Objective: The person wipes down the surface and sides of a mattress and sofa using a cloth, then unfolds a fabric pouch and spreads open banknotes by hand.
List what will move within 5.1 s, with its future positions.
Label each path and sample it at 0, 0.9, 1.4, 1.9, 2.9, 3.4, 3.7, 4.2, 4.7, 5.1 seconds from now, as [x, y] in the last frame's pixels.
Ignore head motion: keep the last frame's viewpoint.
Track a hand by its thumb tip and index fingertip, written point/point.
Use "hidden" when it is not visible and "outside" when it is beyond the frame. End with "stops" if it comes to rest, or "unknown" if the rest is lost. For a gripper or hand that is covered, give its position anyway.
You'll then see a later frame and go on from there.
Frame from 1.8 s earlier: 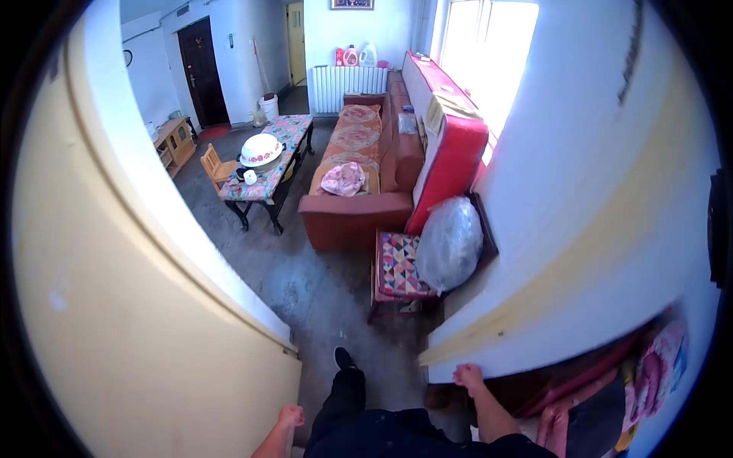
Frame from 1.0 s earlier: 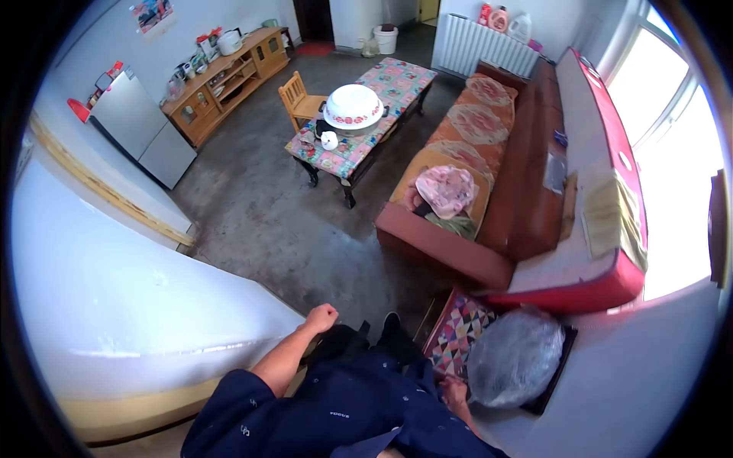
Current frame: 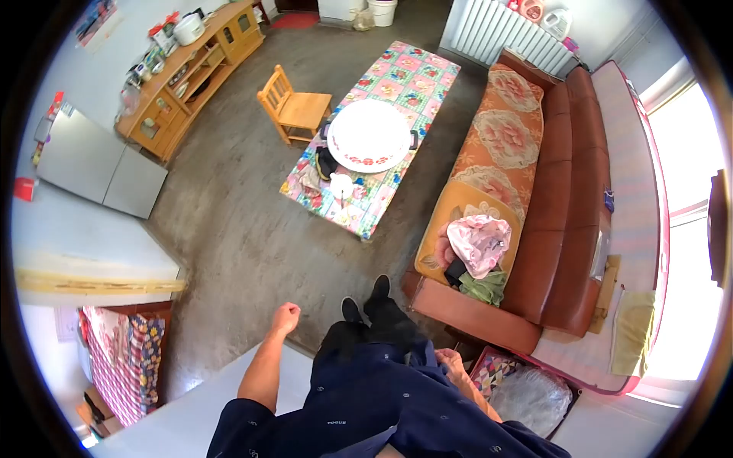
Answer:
crumpled beige wiping cloth: [310, 181] [310, 181] [272, 180] [442, 184] [532, 193] [609, 229] [671, 236] [665, 279] [665, 277] [667, 270]
small round white tin: hidden hidden hidden hidden hidden [660, 268] [660, 268] [660, 268] [661, 269] [664, 229]
left hand: [296, 303]/[294, 303] [312, 203]/[316, 196] [265, 174]/[262, 172] [445, 183]/[447, 185] [525, 184]/[527, 187] [524, 145]/[522, 146] [539, 131]/[538, 133] [643, 176]/[647, 179] [661, 271]/[667, 266] [662, 233]/[673, 226]
right hand: [438, 349]/[433, 349] [426, 360]/[422, 367] [424, 349]/[419, 354] [476, 264]/[473, 265] [524, 195]/[523, 196] [616, 242]/[617, 245] [676, 240]/[680, 250] [661, 276]/[662, 284] [662, 276]/[664, 282] [664, 272]/[665, 278]

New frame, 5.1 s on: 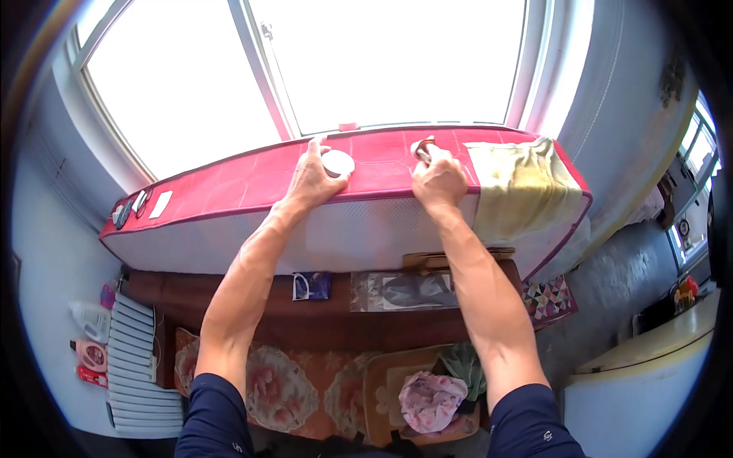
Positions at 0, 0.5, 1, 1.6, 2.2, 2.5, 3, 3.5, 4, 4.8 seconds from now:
crumpled beige wiping cloth: [423, 150] [379, 150] [423, 148] [151, 226] [208, 185] [217, 154] [311, 161] [314, 144] [317, 147] [253, 155]
small round white tin: [337, 164] [342, 167] [315, 156] [216, 375] [194, 388] [189, 385] [172, 242] [280, 182] [292, 181] [292, 181]
flat white paper pad: [160, 204] [160, 204] [160, 204] [160, 204] [160, 204] [160, 204] [160, 204] [160, 204] [160, 204] [136, 196]
left hand: [350, 172]/[323, 135] [355, 178]/[326, 139] [323, 161]/[297, 142] [213, 380]/[203, 360] [192, 391]/[185, 381] [184, 387]/[182, 377] [172, 253]/[161, 222] [282, 186]/[270, 162] [217, 176]/[208, 164] [132, 186]/[137, 186]
right hand: [427, 158]/[432, 149] [387, 152]/[386, 155] [425, 149]/[430, 151] [164, 223]/[154, 221] [205, 183]/[208, 184] [219, 156]/[214, 150] [308, 164]/[319, 158] [312, 149]/[321, 146] [316, 149]/[329, 144] [248, 148]/[253, 140]

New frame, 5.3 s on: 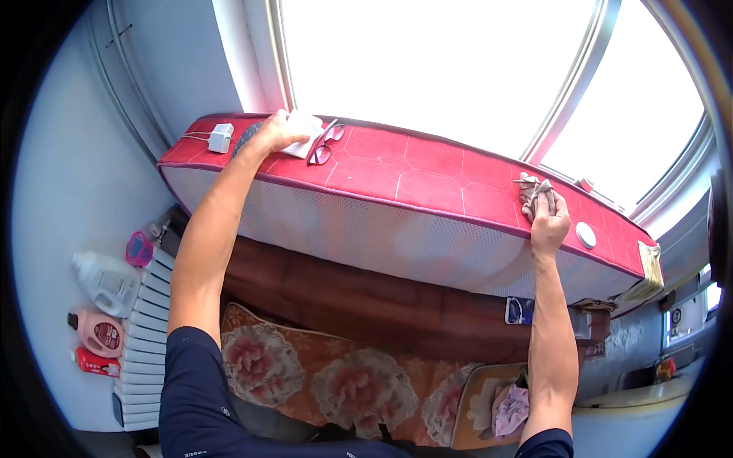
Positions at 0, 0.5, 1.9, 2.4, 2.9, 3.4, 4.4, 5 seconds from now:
flat white paper pad: [302, 133] [291, 129] [259, 134] [307, 274] [314, 265] [312, 270] stops
red-framed eyeglasses: [326, 144] [326, 144] [276, 134] hidden hidden hidden hidden hidden
dark blue patterned glasses pouch: [246, 137] hidden [250, 160] [341, 277] [351, 289] stops
left hand: [303, 131]/[291, 123] [329, 123]/[325, 126] [263, 129]/[257, 125] [326, 289]/[326, 274] [317, 268]/[315, 260] [316, 268]/[294, 252] [237, 152]/[227, 143] [348, 181]/[351, 164]

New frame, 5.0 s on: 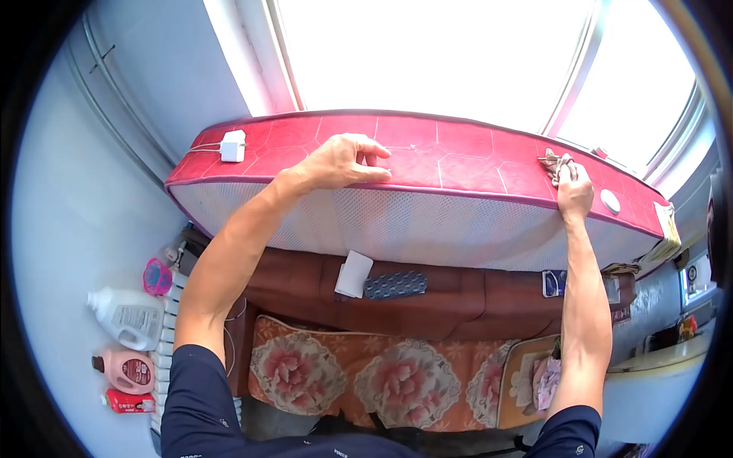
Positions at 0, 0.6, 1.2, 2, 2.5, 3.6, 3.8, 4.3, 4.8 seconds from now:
crumpled beige wiping cloth: [558, 166] [555, 164] [542, 155] [447, 135] [428, 154] hidden hidden hidden hidden
left hand: [386, 175]/[384, 157] [365, 123]/[359, 125] [193, 293]/[198, 293] [173, 441]/[177, 442] outside outside unknown
right hand: [565, 160]/[566, 162] [567, 160]/[565, 163] [564, 159]/[568, 154] [432, 138]/[441, 124] [376, 401]/[372, 396] [245, 445]/[248, 441] [225, 452]/[228, 449] outside outside

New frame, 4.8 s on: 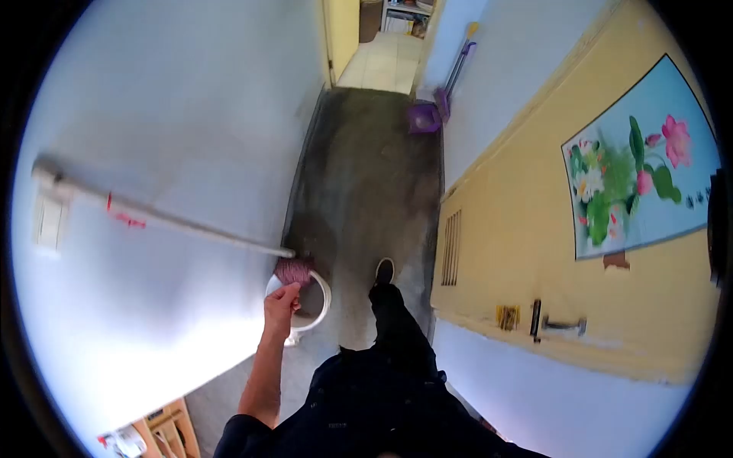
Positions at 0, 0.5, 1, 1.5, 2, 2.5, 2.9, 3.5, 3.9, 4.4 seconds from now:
left hand: [297, 287]/[298, 293] [320, 138]/[320, 145] [339, 45]/[338, 49] [364, 8]/[364, 11] outside/[407, 3] [469, 16]/[469, 19] [489, 22]/[491, 25] [398, 48]/[399, 48] [396, 56]/[393, 57] [431, 113]/[426, 107]
right hand: [436, 383]/[437, 382] [472, 228]/[471, 232] [429, 194]/[431, 198] [430, 101]/[431, 104] [427, 103]/[429, 109] [390, 57]/[386, 61] [402, 51]/[398, 52] [392, 77]/[386, 77] [331, 114]/[330, 115] [312, 118]/[313, 118]

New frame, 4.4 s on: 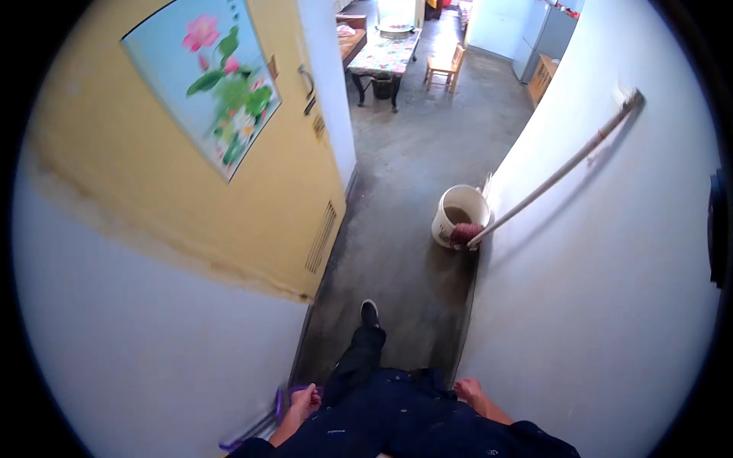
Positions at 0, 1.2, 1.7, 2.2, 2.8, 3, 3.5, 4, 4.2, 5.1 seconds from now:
crumpled beige wiping cloth: hidden hidden [242, 11] [242, 11] [242, 11] [242, 11] [242, 11] [233, 17] [232, 9] [260, 3]
left hand: [310, 379]/[314, 389] [369, 115]/[372, 127] [380, 57]/[381, 58] [322, 60]/[320, 62] [255, 50]/[252, 53] [239, 39]/[235, 42] [217, 25]/[209, 25] [211, 30]/[203, 33] stops
right hand: [455, 386]/[453, 389] [480, 150]/[479, 151] [429, 108]/[429, 110] [417, 66]/[417, 67] [345, 50]/[346, 53] [334, 43]/[334, 46] [270, 9]/[268, 10] [233, 17]/[231, 19] [235, 10]/[232, 11] [255, 5]/[255, 6]

